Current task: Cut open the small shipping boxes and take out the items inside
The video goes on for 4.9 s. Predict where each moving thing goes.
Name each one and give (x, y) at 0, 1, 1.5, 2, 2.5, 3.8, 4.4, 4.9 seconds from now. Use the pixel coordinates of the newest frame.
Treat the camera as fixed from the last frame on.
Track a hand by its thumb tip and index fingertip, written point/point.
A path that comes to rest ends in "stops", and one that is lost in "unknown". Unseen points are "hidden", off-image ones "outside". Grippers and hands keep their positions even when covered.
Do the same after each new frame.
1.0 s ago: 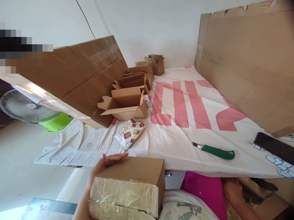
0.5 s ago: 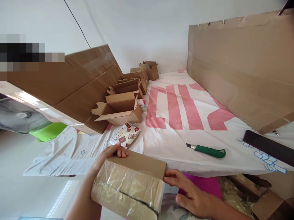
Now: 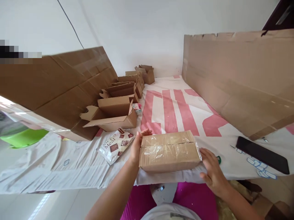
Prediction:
small taped cardboard shipping box: (169, 152) (166, 151) (166, 152) (168, 150) (168, 150) (167, 151) (165, 159) (182, 161)
green utility knife: (219, 159) (180, 138) (163, 145) (193, 143) (217, 144) (203, 152) stops
left hand: (138, 131)/(148, 131) (144, 156)/(144, 140) (145, 156)/(144, 140) (144, 155)/(143, 140) (143, 155)/(143, 147) (140, 147)/(147, 133) (143, 161)/(148, 133) (127, 143)/(136, 137)
right hand: (201, 177)/(197, 151) (187, 139)/(180, 131) (177, 144)/(164, 144) (208, 145)/(198, 140) (227, 148)/(216, 138) (211, 158)/(200, 151) (193, 182)/(180, 167) (202, 166)/(209, 158)

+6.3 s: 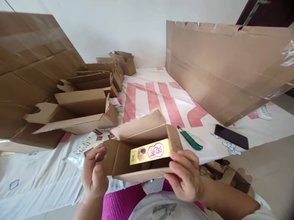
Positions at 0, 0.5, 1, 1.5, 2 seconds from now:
small taped cardboard shipping box: (142, 150) (159, 150) (164, 155) (152, 156) (153, 153)
yellow snack box: (150, 152) (150, 152) (167, 150) (217, 111) (191, 117)
right hand: (172, 172)/(170, 165) (188, 156)/(185, 150) (181, 149)/(175, 139) (223, 130)/(225, 116) (198, 125)/(205, 119)

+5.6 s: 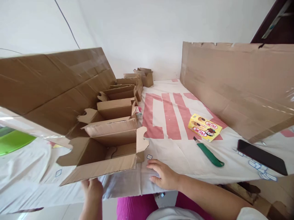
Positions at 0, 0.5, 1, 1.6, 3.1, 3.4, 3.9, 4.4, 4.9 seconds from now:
small taped cardboard shipping box: hidden (124, 146) (136, 143) (146, 141) (146, 142) (146, 142) (147, 143) (146, 143) (151, 142)
right hand: (151, 180)/(146, 167) (156, 173)/(153, 169) (168, 159)/(169, 150) (162, 153)/(158, 142) (162, 140)/(159, 140) (162, 140)/(160, 141) (162, 140)/(161, 142) (163, 139)/(161, 140) (163, 148)/(162, 145)

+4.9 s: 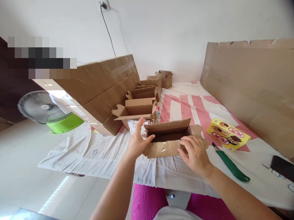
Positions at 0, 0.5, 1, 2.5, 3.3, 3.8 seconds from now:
small taped cardboard shipping box: (169, 139) (176, 153) (173, 156) (176, 156) stops
left hand: (152, 134)/(147, 123) (150, 151)/(156, 150) (146, 160)/(155, 158) (148, 163)/(154, 162) (146, 167)/(148, 164) (146, 163)/(148, 161)
right hand: (180, 147)/(179, 144) (186, 161)/(183, 160) (193, 157)/(188, 151) (178, 160)/(169, 156) (178, 162)/(169, 158) (208, 152)/(197, 142)

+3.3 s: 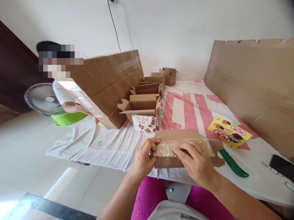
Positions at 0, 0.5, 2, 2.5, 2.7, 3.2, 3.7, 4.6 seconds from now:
small taped cardboard shipping box: (179, 149) (179, 148) (182, 140) (179, 150) (181, 149) (181, 150) (183, 151) (183, 159)
left hand: (150, 157)/(153, 154) (151, 154)/(153, 151) (163, 154)/(161, 134) (183, 155)/(186, 147) (182, 145)/(186, 146) (184, 151)/(187, 155) (185, 155)/(190, 164) (184, 170)/(187, 162)
right hand: (182, 154)/(173, 150) (210, 146)/(201, 137) (204, 125)/(200, 122) (204, 144)/(206, 133) (209, 152)/(198, 150) (200, 163)/(197, 157) (195, 161)/(192, 166) (212, 157)/(210, 148)

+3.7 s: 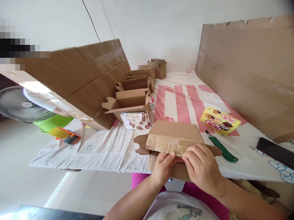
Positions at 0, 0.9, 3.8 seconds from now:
small taped cardboard shipping box: (174, 147) (173, 155) (125, 134)
left hand: (175, 151)/(181, 158) (175, 166)/(177, 157) (122, 144)/(118, 142)
right hand: (186, 155)/(183, 160) (202, 149)/(200, 141) (189, 134)/(189, 138)

